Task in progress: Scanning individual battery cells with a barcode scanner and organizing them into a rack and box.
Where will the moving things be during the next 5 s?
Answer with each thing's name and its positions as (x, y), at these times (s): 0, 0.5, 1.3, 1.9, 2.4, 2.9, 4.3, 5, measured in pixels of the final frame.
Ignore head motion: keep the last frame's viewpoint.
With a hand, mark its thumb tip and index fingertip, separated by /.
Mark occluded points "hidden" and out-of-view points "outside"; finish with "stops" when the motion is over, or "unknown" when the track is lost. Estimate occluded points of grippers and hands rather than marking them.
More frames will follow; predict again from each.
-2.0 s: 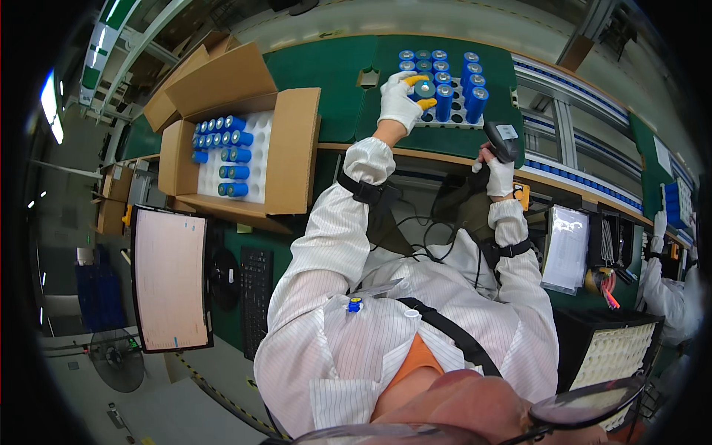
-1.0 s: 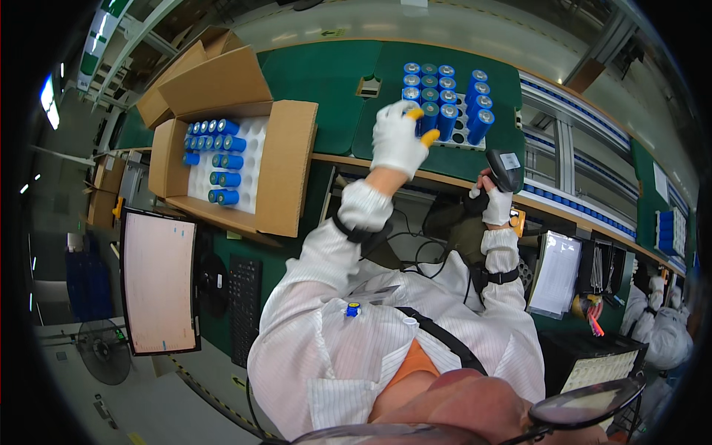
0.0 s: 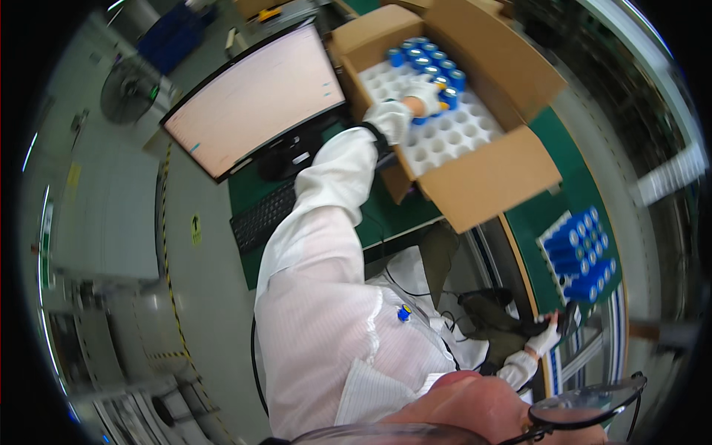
black barcode scanner: (568, 320) (569, 320) (564, 318) (545, 307) (554, 312) (552, 338) hidden (555, 335)
blue battery cell: (459, 101) (456, 100) (449, 94) (520, 128) (596, 238) (622, 252) (594, 255) (601, 258)
left hand: (449, 108)/(446, 87) (456, 103)/(454, 87) (451, 88)/(446, 74) (538, 99)/(538, 119) (623, 232)/(614, 235) (627, 257)/(631, 241) (595, 254)/(600, 246) (603, 268)/(617, 249)
right hand: (556, 314)/(555, 312) (556, 313)/(556, 310) (552, 313)/(553, 310) (532, 305)/(541, 299) (542, 312)/(550, 312) (540, 327)/(544, 323) unknown

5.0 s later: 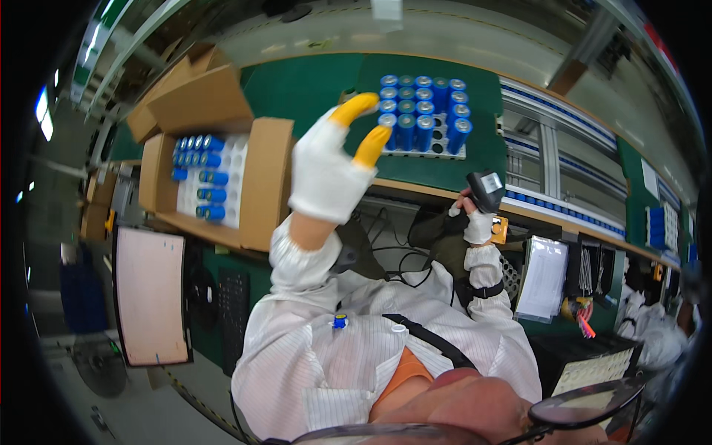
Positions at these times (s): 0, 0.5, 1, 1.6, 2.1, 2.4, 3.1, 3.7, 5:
black barcode scanner: (485, 190) (496, 189) (478, 181) (471, 180) (462, 191) (441, 230) (433, 224) (489, 201) (491, 202)
blue battery cell: (217, 178) (217, 178) (207, 182) (195, 187) (244, 164) (364, 157) (398, 142) (449, 92) (446, 101)
left hand: (385, 129)/(373, 100) (222, 187)/(212, 180) (209, 180)/(205, 169) (207, 161)/(217, 158) (232, 135)/(248, 134) (357, 116)/(368, 128) (402, 123)/(402, 120) (456, 92)/(445, 74) (378, 162)/(362, 140)
right hand: (464, 199)/(464, 194) (477, 197)/(475, 191) (451, 189)/(452, 189) (452, 191)/(454, 191) (445, 203)/(445, 209) (430, 254)/(438, 236) (422, 244)/(426, 233) (472, 210)/(470, 203) (470, 212)/(468, 206)

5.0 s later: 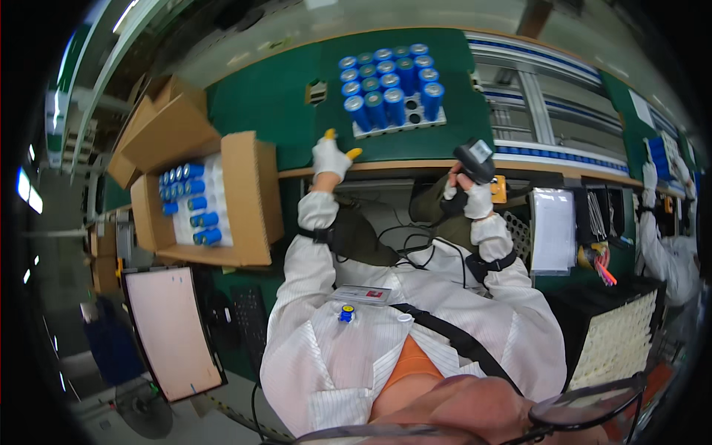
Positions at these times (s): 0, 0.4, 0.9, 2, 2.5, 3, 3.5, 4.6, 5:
black barcode scanner: (475, 160) (477, 162) (478, 158) (482, 150) (474, 148) (466, 145) (344, 241) (471, 162) (472, 162)
blue battery cell: (208, 219) (208, 219) (208, 219) (212, 218) (202, 221) (196, 225) (238, 192) (408, 86) (409, 82)
left hand: (352, 149)/(330, 132) (357, 140)/(348, 132) (348, 138)/(340, 133) (214, 224)/(201, 216) (198, 221)/(190, 220) (176, 215)/(183, 214) (212, 169)/(235, 165) (406, 88)/(399, 70) (409, 88)/(395, 72)
right hand: (456, 176)/(453, 170) (459, 174)/(456, 168) (461, 171)/(458, 162) (465, 164)/(461, 159) unknown

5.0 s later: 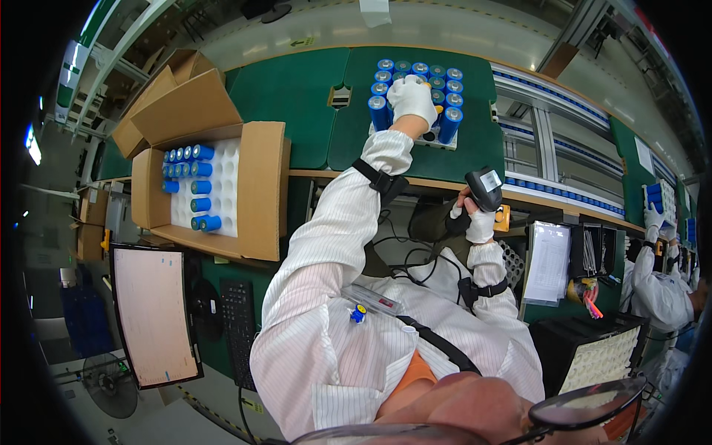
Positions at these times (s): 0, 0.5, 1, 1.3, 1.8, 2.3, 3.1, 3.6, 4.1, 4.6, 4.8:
black barcode scanner: (484, 188) (492, 182) (488, 175) (486, 174) (485, 171) (448, 183) (481, 178) (483, 186) (482, 188) (485, 162) (463, 148)
blue battery cell: (211, 224) (211, 224) (213, 220) (212, 220) (204, 205) (209, 187) (424, 134) (432, 121) stops
left hand: (434, 107)/(424, 90) (267, 207)/(253, 196) (215, 224)/(201, 214) (211, 223)/(198, 213) (177, 208)/(184, 194) (191, 170)/(209, 161) (435, 133)/(424, 107) (428, 118)/(432, 105) (423, 112)/(422, 102) (409, 115)/(395, 93) (356, 138)/(348, 123)
right hand: (464, 199)/(463, 191) (470, 190)/(469, 183) (469, 186)/(468, 181) (467, 186)/(466, 180) (465, 185)/(465, 178) (431, 203)/(430, 191) (460, 188)/(459, 187) (460, 195)/(460, 188) (461, 199)/(461, 191) (474, 160)/(468, 160) (463, 146)/(458, 147)

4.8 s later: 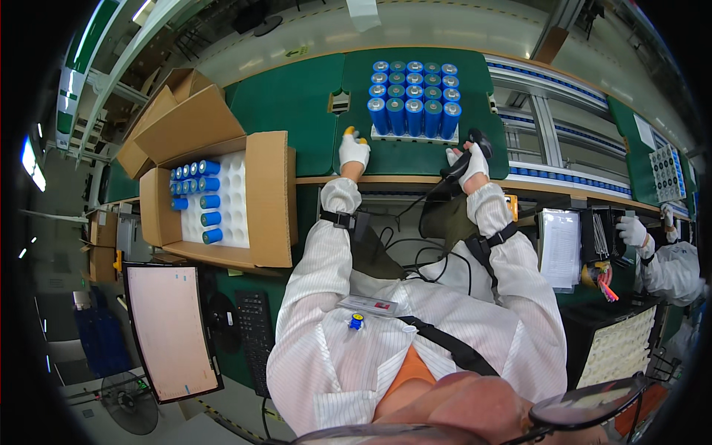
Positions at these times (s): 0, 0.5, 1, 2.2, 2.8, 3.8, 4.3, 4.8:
black barcode scanner: (476, 147) (492, 142) (456, 97) (408, 76) (416, 88) (421, 106) (447, 54) (458, 69)
white battery rack: (415, 111) (432, 112) stops
left hand: (372, 139)/(363, 125) (388, 141)/(384, 130) (391, 142)/(387, 135) (392, 142)/(388, 141) (391, 143)/(389, 141) (393, 142)/(392, 140) (386, 141)/(386, 140) (384, 142)/(384, 141)
right hand: (476, 144)/(471, 146) (482, 137)/(479, 139) (452, 101)/(449, 111) (401, 78)/(410, 89) (414, 92)/(418, 104) (420, 113)/(430, 124) (442, 53)/(444, 66) (452, 71)/(455, 85)

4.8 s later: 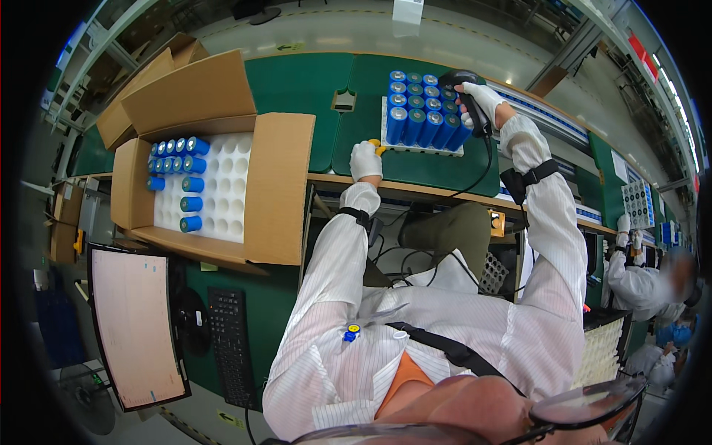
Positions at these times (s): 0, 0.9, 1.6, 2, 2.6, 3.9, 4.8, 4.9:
black barcode scanner: (462, 86) (457, 97) (457, 121) (489, 83) (490, 82) (486, 110) (438, 119) (403, 126)
right hand: (457, 87)/(456, 101) (456, 98)/(458, 111) (456, 124)/(462, 140) (485, 81)/(485, 96) (484, 82)/(485, 97) (484, 108)/(485, 122) (433, 127)/(431, 128) (400, 134)/(404, 138)

